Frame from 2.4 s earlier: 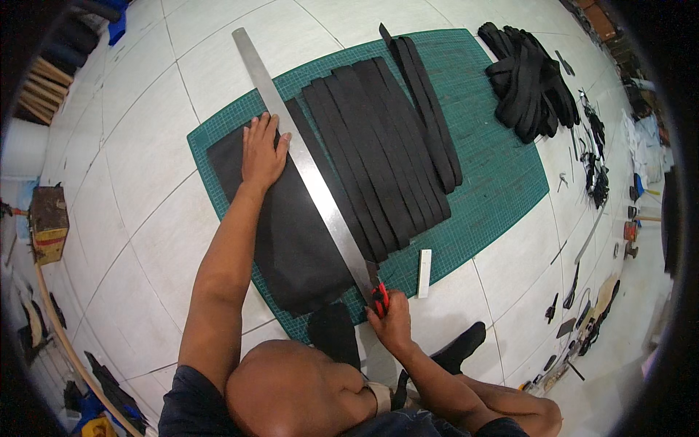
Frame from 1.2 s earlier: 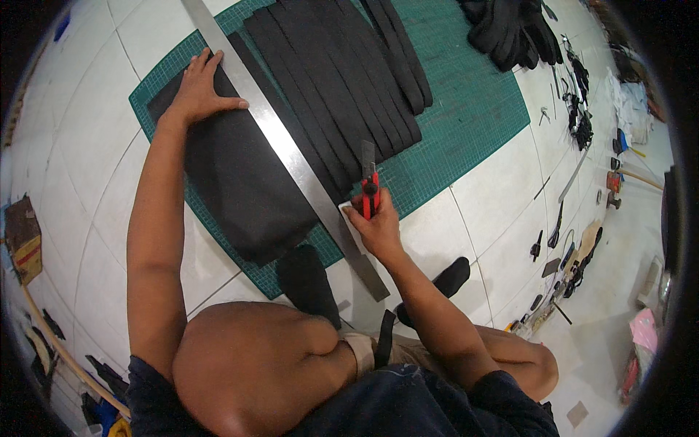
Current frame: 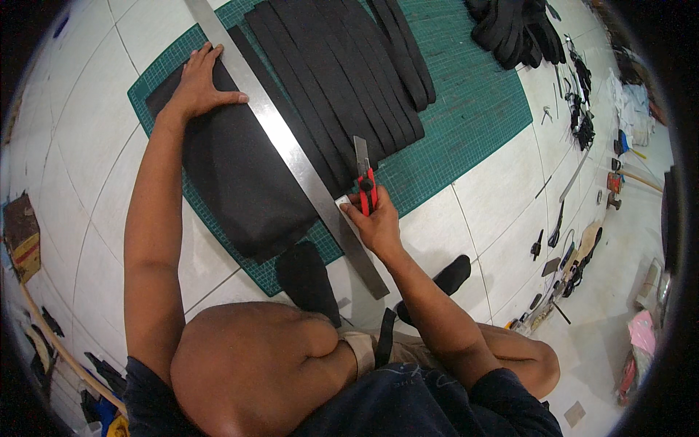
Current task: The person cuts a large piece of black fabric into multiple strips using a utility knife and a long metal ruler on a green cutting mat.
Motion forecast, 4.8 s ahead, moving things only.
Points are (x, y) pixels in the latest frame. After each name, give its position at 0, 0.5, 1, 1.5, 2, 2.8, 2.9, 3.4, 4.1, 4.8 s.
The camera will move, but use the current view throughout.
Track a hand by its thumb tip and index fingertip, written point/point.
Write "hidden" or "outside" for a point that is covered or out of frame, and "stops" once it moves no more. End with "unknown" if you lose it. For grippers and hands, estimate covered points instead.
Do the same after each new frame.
long metal ruler: (280, 138) (279, 137) (278, 134) (276, 126) (272, 105) (259, 90) (259, 89) (262, 97) (284, 133) (274, 123)
red utility knife: (366, 182) (363, 183) (363, 186) (365, 188) (382, 174) (258, 12) (260, 11) (252, 13) (460, 166) (322, 104)
small white rectangular block: (351, 219) (349, 218) (347, 215) (348, 213) (352, 201) (240, 53) (241, 52) (242, 51) (426, 190) (428, 169)
left hand: (242, 102)/(218, 46) (243, 103)/(220, 45) (245, 106)/(219, 46) (247, 103)/(219, 44) (247, 68)/(226, 47) (236, 69)/(223, 50) (237, 68)/(224, 50) (237, 70)/(223, 51) (254, 97)/(220, 46) (266, 132)/(230, 60)
right hand: (345, 206)/(362, 197) (342, 208)/(362, 197) (343, 210)/(363, 199) (345, 213)/(366, 203) (355, 199)/(373, 186) (246, 45)/(268, 32) (247, 44)/(269, 33) (245, 47)/(267, 31) (431, 176)/(440, 179) (323, 132)/(335, 125)

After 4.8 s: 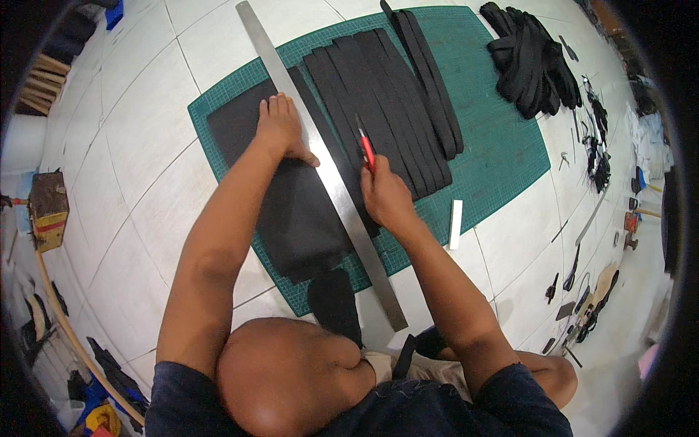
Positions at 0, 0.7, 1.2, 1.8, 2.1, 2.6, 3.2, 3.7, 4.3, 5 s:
long metal ruler: (321, 160) (320, 156) (326, 169) (325, 162) (324, 159) (324, 164) (322, 174) (307, 163) (295, 185) (295, 185)
red utility knife: (366, 147) (294, 86) (350, 193) (343, 132) (294, 81) (306, 107) (395, 266) (421, 253) (462, 246) (551, 256)
right hand: (365, 173)/(375, 168) (288, 102)/(308, 98) (361, 220)/(369, 210) (354, 165)/(364, 158) (292, 101)/(310, 95) (312, 130)/(322, 120) (400, 293)/(412, 287) (412, 279)/(419, 277) (444, 266)/(448, 265) (541, 273)/(544, 268)

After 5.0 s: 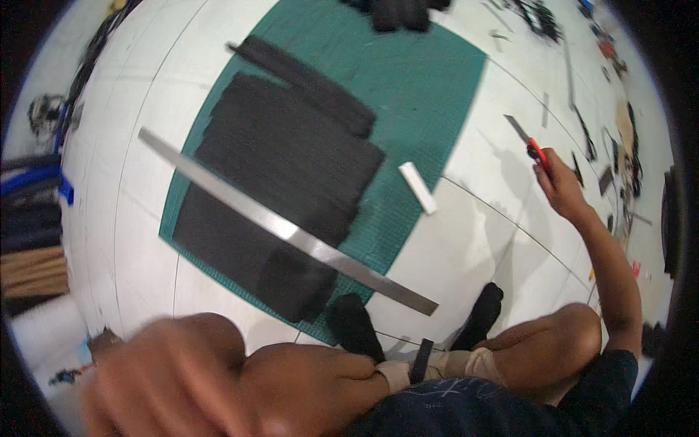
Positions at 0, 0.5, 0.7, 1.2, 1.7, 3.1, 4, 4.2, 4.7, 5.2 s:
red utility knife: (531, 146) (524, 299) (520, 303) (523, 300) (526, 306) stops
left hand: outside (355, 289)/(366, 238) (405, 235)/(415, 176) (459, 149)/(443, 88) (442, 184)/(408, 111) unknown
right hand: (537, 168)/(538, 160) (507, 310)/(514, 307) (506, 308)/(513, 308) (507, 307)/(517, 303) (607, 310)/(617, 290) (663, 237)/(660, 236) (566, 311)/(569, 324) (562, 315)/(562, 328) (599, 285)/(596, 288) (602, 235)/(603, 240)

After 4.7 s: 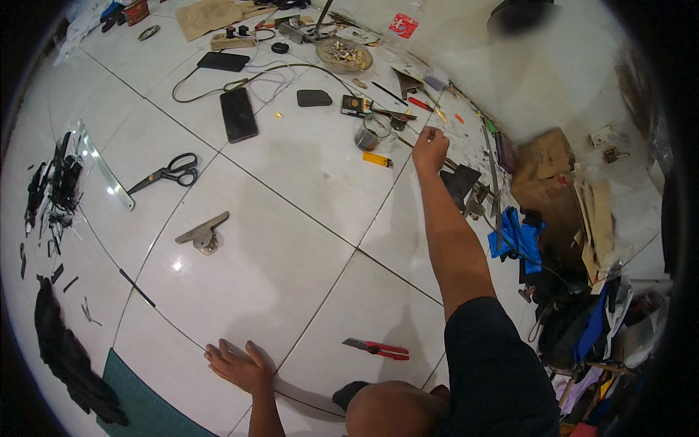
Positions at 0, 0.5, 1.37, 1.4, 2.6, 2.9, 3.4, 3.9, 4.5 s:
yellow cardboard square: (410, 78) (410, 78) (410, 78) (410, 78) (482, 90) (504, 125) (445, 103) (445, 117) (436, 211)
left hand: (246, 345)/(217, 343) (250, 346)/(220, 345) (288, 271)/(262, 258) (295, 250)/(272, 235) (310, 228)/(285, 215) (313, 225)/(287, 211) stops
right hand: (422, 127)/(425, 130) (345, 106)/(355, 102) (400, 204)/(404, 206) (399, 203)/(403, 204) (501, 93)/(505, 92) (525, 127)/(529, 126) (457, 122)/(461, 121) (462, 146)/(465, 150) (456, 228)/(458, 228)

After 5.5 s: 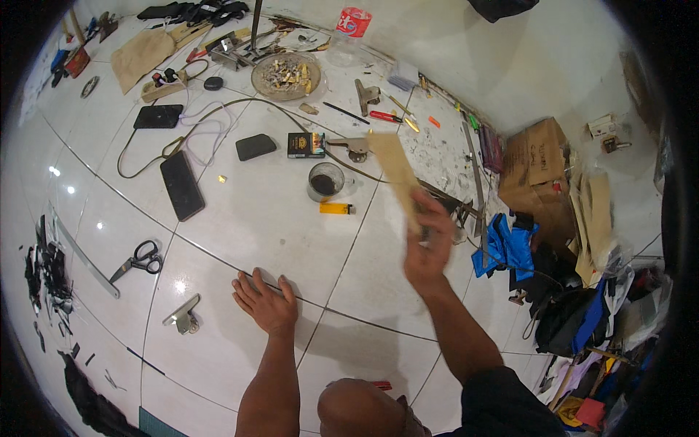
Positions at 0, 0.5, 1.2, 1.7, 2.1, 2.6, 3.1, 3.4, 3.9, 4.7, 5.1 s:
yellow cardboard square: (395, 175) (330, 185) (329, 196) (329, 196) hidden hidden hidden hidden hidden hidden hidden
left hand: (280, 280)/(253, 271) (281, 278)/(254, 269) (270, 386)/(264, 379) outside outside stops
right hand: (406, 224)/(415, 218) (334, 219)/(334, 211) (328, 403)/(323, 398) outside outside outside outside outside outside outside outside

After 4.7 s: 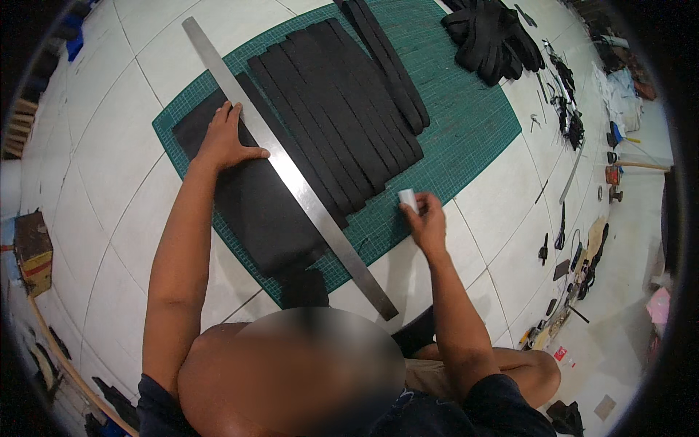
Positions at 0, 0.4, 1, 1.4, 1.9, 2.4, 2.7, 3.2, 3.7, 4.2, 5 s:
long metal ruler: (280, 163) (281, 166) (278, 164) (280, 165) (273, 153) (264, 138) (260, 133) (262, 136) (267, 166) (245, 175) (265, 171)
small white rectangular block: (408, 203) (352, 238) (350, 238) (351, 238) (352, 241) (260, 102) (254, 99) (251, 92) (437, 141) (439, 152) (439, 152)
right hand: (399, 207)/(409, 200) (349, 233)/(354, 224) (351, 234)/(356, 227) (348, 236)/(353, 227) (353, 242)/(360, 229) (259, 97)/(267, 90) (252, 96)/(262, 92) (249, 99)/(261, 94) (433, 130)/(434, 131) (524, 256)/(531, 253) (491, 318)/(494, 318)

